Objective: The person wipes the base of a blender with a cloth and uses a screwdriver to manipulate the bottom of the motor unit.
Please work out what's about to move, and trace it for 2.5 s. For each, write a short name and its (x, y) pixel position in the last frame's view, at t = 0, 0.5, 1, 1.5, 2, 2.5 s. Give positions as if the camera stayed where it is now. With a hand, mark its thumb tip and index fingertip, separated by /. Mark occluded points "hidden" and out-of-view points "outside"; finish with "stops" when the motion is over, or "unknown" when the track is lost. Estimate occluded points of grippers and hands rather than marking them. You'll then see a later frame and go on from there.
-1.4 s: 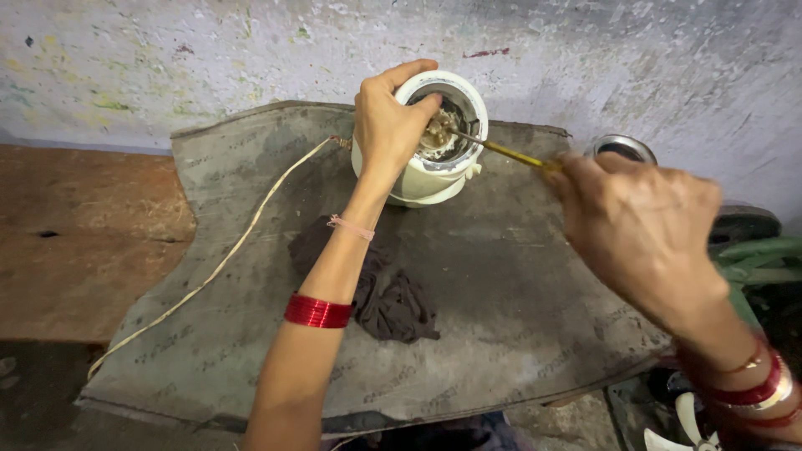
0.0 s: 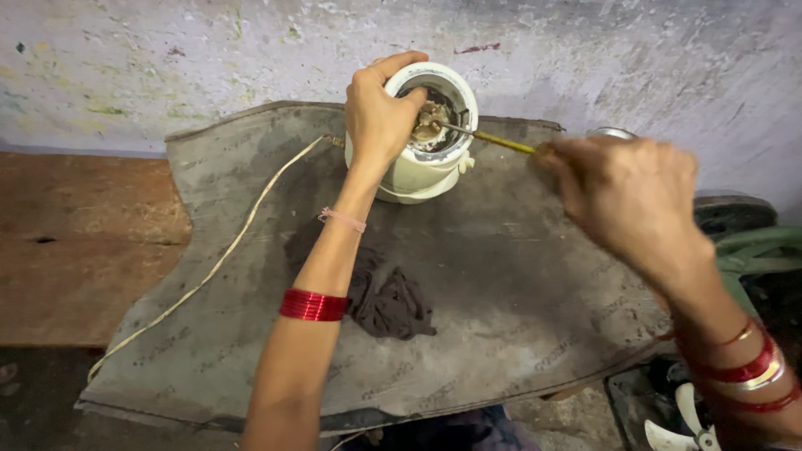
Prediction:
yellow-handled screwdriver: (506, 143) (508, 129) (492, 129) (491, 128) (485, 122) (494, 114)
left hand: (419, 93)/(422, 60) (422, 72)/(419, 64) (401, 65)/(421, 65) (402, 77)/(422, 76) (400, 84)/(422, 80) (392, 88)/(419, 86)
right hand: (549, 154)/(545, 147) (533, 156)/(558, 149) (518, 144)/(527, 133) (522, 138)/(526, 128) (520, 120)/(516, 117) (538, 110)/(525, 98)

